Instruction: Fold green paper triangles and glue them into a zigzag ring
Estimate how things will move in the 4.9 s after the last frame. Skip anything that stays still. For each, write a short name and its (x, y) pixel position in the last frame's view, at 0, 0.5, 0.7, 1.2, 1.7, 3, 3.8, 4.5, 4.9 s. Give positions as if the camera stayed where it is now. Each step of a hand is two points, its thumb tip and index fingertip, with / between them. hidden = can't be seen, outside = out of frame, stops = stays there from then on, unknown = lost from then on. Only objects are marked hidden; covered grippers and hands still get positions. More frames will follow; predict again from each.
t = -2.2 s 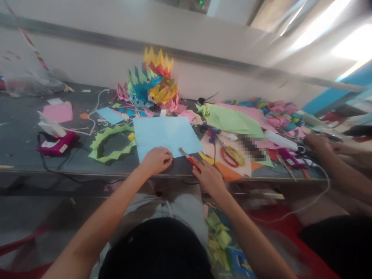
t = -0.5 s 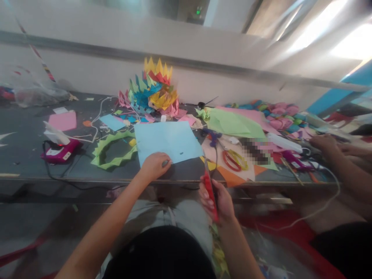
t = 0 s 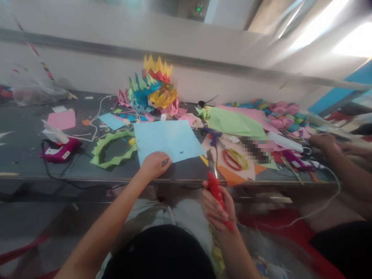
red utility knife: (217, 191) (195, 188) (195, 188) (195, 188) (194, 190) (210, 186) (208, 189) (194, 190) (189, 189)
left hand: (170, 160)/(169, 163) (179, 165)/(187, 159) (179, 166)/(186, 161) (176, 168)/(183, 164) (176, 170)/(181, 167) (170, 167)/(169, 169) (171, 168)/(165, 169) (172, 161)/(173, 160) (175, 165)/(177, 166)
right hand: (212, 184)/(201, 183) (197, 186)/(188, 183) (196, 186)/(188, 183) (197, 187)/(189, 184) (197, 189)/(190, 186) (211, 184)/(206, 180) (209, 184)/(203, 181) (196, 193)/(189, 187) (193, 195)/(185, 187)

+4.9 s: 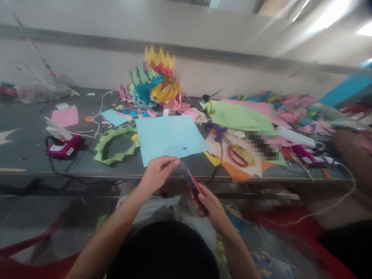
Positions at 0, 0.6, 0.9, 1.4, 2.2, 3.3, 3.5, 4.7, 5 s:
red utility knife: (194, 186) (189, 181) (195, 185) (206, 165) (194, 161) (197, 161) (197, 159) (198, 157) (208, 156)
left hand: (179, 162)/(180, 163) (169, 156)/(169, 159) (154, 147)/(153, 149) (174, 148)/(173, 153) (180, 159)/(179, 161) stops
right hand: (198, 193)/(189, 184) (196, 192)/(188, 179) (205, 194)/(196, 182) (209, 173)/(206, 160) (201, 169)/(196, 159) (202, 167)/(198, 158) (202, 167)/(198, 157) (204, 167)/(201, 157) (210, 161)/(209, 152)

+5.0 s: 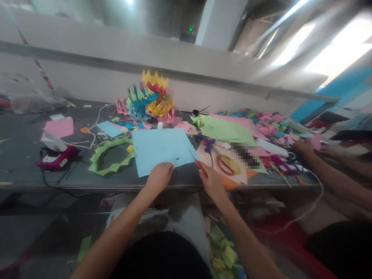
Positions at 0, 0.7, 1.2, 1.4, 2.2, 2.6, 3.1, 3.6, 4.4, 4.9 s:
red utility knife: (199, 164) (200, 165) (194, 153) (186, 145) (185, 146) (185, 146) (185, 145) (184, 145) (186, 145) (187, 145)
left hand: (173, 167)/(174, 169) (66, 182)/(69, 174) (170, 164)/(171, 163) (181, 159)/(182, 156) (181, 162)/(184, 158) (180, 162)/(181, 160) (181, 162)/(183, 159) (184, 161)/(183, 163) (183, 163)/(181, 165) (177, 161)/(179, 163)
right hand: (200, 169)/(199, 161) (200, 168)/(199, 161) (193, 157)/(194, 148) (187, 147)/(186, 142) stops

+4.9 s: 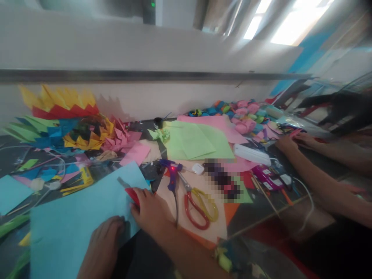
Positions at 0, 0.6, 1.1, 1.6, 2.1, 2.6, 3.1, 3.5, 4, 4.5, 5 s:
red utility knife: (132, 194) (136, 186) stops
left hand: (114, 230)/(123, 227) outside (118, 230)/(124, 225) (118, 223)/(122, 221) (119, 219)/(123, 218) (120, 217)/(122, 214) (119, 218)/(123, 215) (120, 222)/(125, 220) (119, 218)/(124, 216) (118, 217)/(122, 217) (117, 218)/(121, 219)
right hand: (132, 205)/(133, 189) (133, 190)/(135, 185) (133, 195)/(134, 186) stops

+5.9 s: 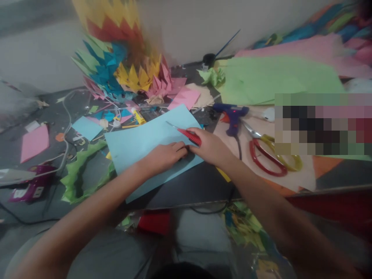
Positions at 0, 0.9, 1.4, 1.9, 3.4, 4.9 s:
left hand: (181, 156)/(182, 156) (174, 155)/(180, 158) (172, 155)/(178, 158) (170, 152)/(173, 154) (204, 188)/(194, 168) (203, 187)/(194, 168)
right hand: (190, 145)/(185, 129) (188, 146)/(185, 132) (188, 146)/(185, 131) (187, 146)/(186, 131) (184, 157)/(180, 160) (182, 152)/(180, 157)

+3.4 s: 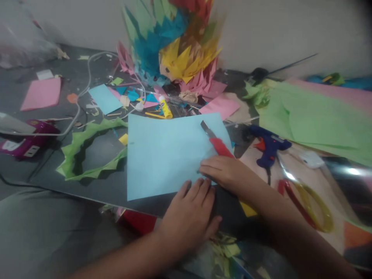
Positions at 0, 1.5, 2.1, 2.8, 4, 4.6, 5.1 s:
right hand: (207, 172)/(199, 172) (206, 166)/(200, 170) (207, 168)/(201, 173) (207, 168)/(202, 171) (203, 169)/(200, 172) (205, 166)/(202, 171) (212, 158)/(211, 164)

